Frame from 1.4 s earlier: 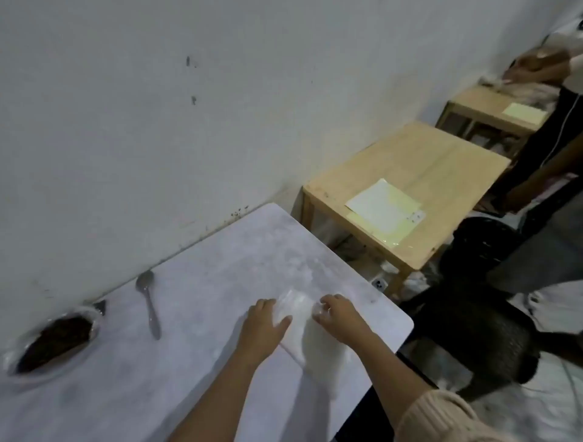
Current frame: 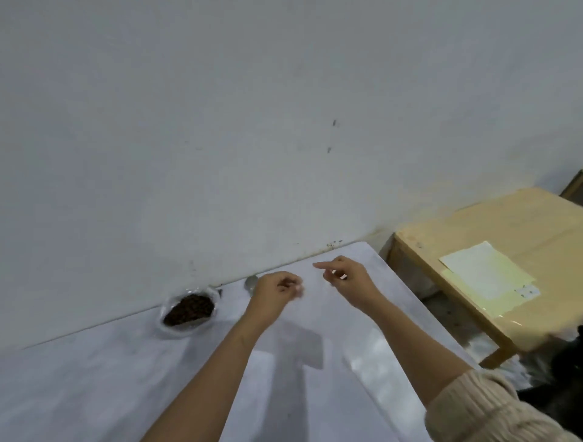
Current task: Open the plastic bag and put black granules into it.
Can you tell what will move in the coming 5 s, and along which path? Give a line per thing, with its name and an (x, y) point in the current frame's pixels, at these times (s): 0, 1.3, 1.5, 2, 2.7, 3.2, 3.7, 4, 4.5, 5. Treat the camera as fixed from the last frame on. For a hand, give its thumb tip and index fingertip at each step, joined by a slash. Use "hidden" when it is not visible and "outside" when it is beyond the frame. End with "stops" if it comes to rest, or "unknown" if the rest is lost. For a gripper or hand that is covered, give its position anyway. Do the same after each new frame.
clear zip plastic bag: (312, 314) (194, 294) (171, 303) (137, 310) (129, 321) (140, 320) (167, 310) (168, 305) (158, 312) (154, 323)
left hand: (297, 289)/(300, 285) (202, 279)/(199, 273) (181, 281)/(180, 275) (149, 289)/(149, 286) (165, 314)/(166, 315) (169, 305)/(169, 306) (200, 341)/(163, 271) (200, 330)/(162, 264) (185, 336)/(153, 276) (183, 332)/(164, 283)
right hand: (326, 275)/(312, 267) (197, 260)/(188, 259) (180, 262)/(172, 261) (152, 280)/(148, 277) (196, 304)/(190, 314) (194, 309)/(178, 303) (180, 306)/(174, 300) (166, 304)/(166, 299) (166, 309)/(159, 306) (151, 327)/(169, 308)

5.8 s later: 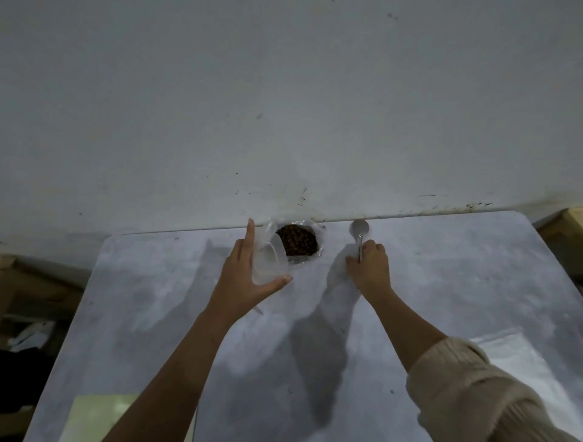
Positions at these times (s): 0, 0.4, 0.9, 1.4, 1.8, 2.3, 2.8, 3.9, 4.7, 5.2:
metal spoon: (360, 244) (361, 248) (311, 245) (299, 249) (319, 236) (322, 231) (307, 247) (295, 225) (301, 249) (313, 234)
clear zip plastic bag: (267, 261) (263, 263) (250, 258) (244, 258) (257, 256) (263, 255) (249, 261) (261, 254) (256, 260) (262, 245)
left hand: (292, 277)/(248, 216) (288, 278)/(246, 219) (275, 272)/(242, 214) (267, 271)/(237, 215) (274, 271)/(254, 212) (289, 270)/(270, 210) (267, 275)/(247, 218) (275, 267)/(261, 213) (273, 273)/(265, 222) (277, 256)/(270, 210)
right hand: (352, 256)/(361, 252) (370, 262)/(366, 265) (335, 241)/(336, 238) (333, 239)/(323, 243) (366, 222)/(355, 229) (369, 214)/(356, 220) (332, 243)/(324, 244) (333, 208)/(322, 217) (327, 245)/(319, 246) (342, 235)/(332, 234)

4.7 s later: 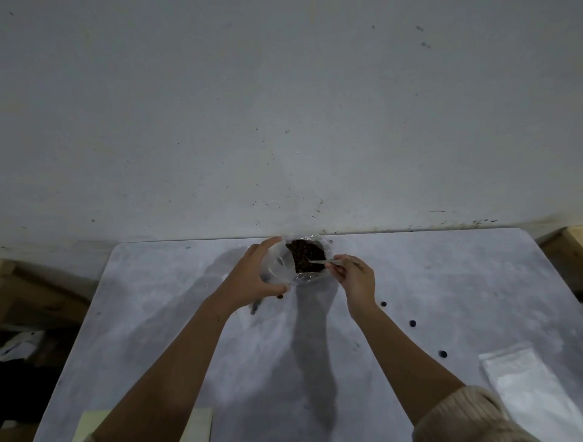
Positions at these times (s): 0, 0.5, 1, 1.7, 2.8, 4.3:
metal spoon: (321, 262) (330, 248) (332, 231) (336, 244) (333, 261) (333, 261)
clear zip plastic bag: (273, 272) (280, 253) (275, 259) (270, 262) (280, 263) (280, 303)
left hand: (291, 285)/(283, 235) (293, 268)/(287, 223) (290, 268)/(280, 217) (287, 270)/(265, 220) (302, 254)/(283, 211) (282, 251)/(280, 248)
right hand: (342, 258)/(334, 259) (356, 249)/(346, 247) (368, 219)/(357, 225) (366, 248)/(360, 245) (298, 239)/(294, 217) (305, 252)/(311, 237)

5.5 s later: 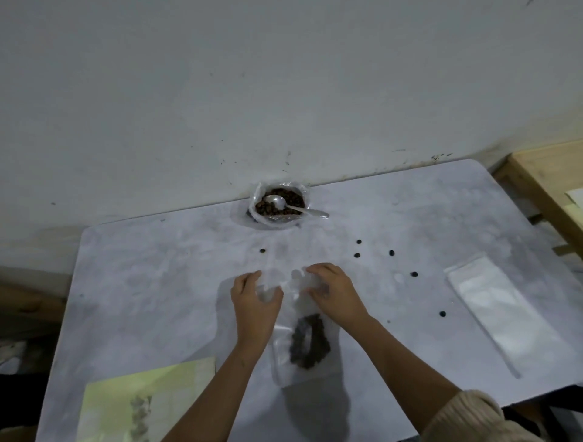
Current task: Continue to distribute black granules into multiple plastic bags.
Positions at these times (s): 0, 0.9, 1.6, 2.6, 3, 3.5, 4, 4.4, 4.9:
clear zip plastic bag: (501, 310) (512, 306) (530, 268) (255, 226) (260, 213) (261, 214) (266, 220) (255, 202) (255, 201)
left hand: (279, 288)/(263, 272) (484, 301)/(475, 267) (471, 236)/(487, 226) (258, 218)/(251, 208) (275, 207)/(265, 203) (269, 205)/(275, 207) (259, 212)/(268, 210) (287, 216)/(273, 189) (298, 226)/(273, 158)
right hand: (310, 286)/(306, 269) (499, 297)/(505, 280) (506, 227)/(505, 218) (257, 195)/(260, 188) (284, 189)/(278, 187) (282, 193)/(278, 194) (291, 207)/(290, 203) (296, 202)/(283, 208) (266, 202)/(272, 192)

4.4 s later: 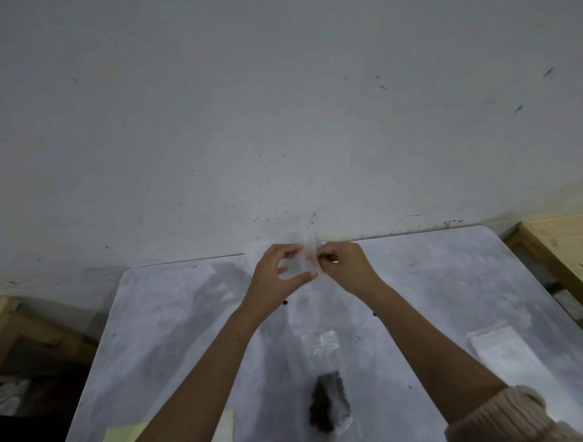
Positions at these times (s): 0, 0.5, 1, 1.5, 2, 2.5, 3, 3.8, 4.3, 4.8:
metal spoon: hidden hidden hidden hidden (316, 263) (329, 253) (314, 260) (334, 242) (316, 273) (320, 261)
clear zip plastic bag: (293, 260) (294, 260) (294, 266) (288, 273) (264, 274) (267, 276) (261, 278) (264, 272) (274, 286) (270, 281)
left hand: (317, 272)/(304, 246) (326, 282)/(308, 221) (324, 292)/(302, 231) (309, 286)/(293, 234) (286, 282)/(260, 239) (290, 285)/(264, 241) (285, 288)/(260, 243) (288, 281)/(262, 236) (291, 300)/(275, 255) (287, 291)/(267, 246)
right hand: (323, 259)/(311, 264) (298, 258)/(303, 249) (295, 266)/(298, 253) (283, 272)/(287, 257) (329, 276)/(331, 271) (351, 248)/(342, 251) (343, 265)/(333, 260) (357, 236)/(347, 239) (338, 274)/(326, 273) (347, 260)/(338, 258)

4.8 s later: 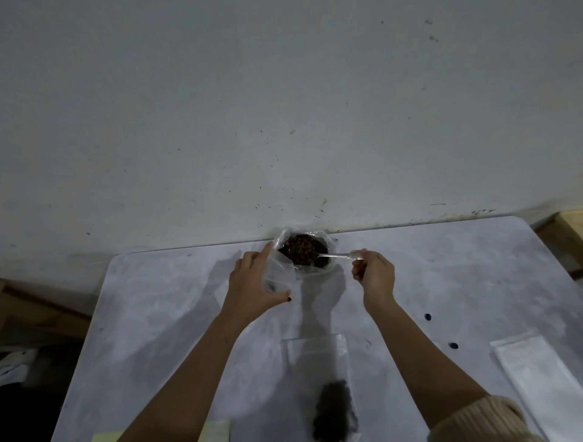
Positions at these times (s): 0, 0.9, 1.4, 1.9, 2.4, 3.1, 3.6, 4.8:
metal spoon: (330, 256) (332, 249) (324, 266) (335, 253) (320, 260) (320, 268) hidden hidden
clear zip plastic bag: (272, 278) (271, 279) (281, 278) (282, 279) (285, 279) (277, 278) (302, 262) (301, 289)
left hand: (292, 290)/(270, 238) (289, 291)/(267, 241) (298, 290)/(281, 242) (300, 290)/(282, 241) (300, 291)/(285, 241) (294, 294)/(272, 238) (321, 271)/(294, 221) (279, 250)/(282, 235)
right hand: (361, 256)/(351, 254) (347, 256)/(340, 249) (340, 267)/(333, 267) (368, 254)/(356, 252) (349, 248)/(338, 256) (342, 272)/(334, 279) (319, 252)/(306, 233) (324, 254)/(333, 238)

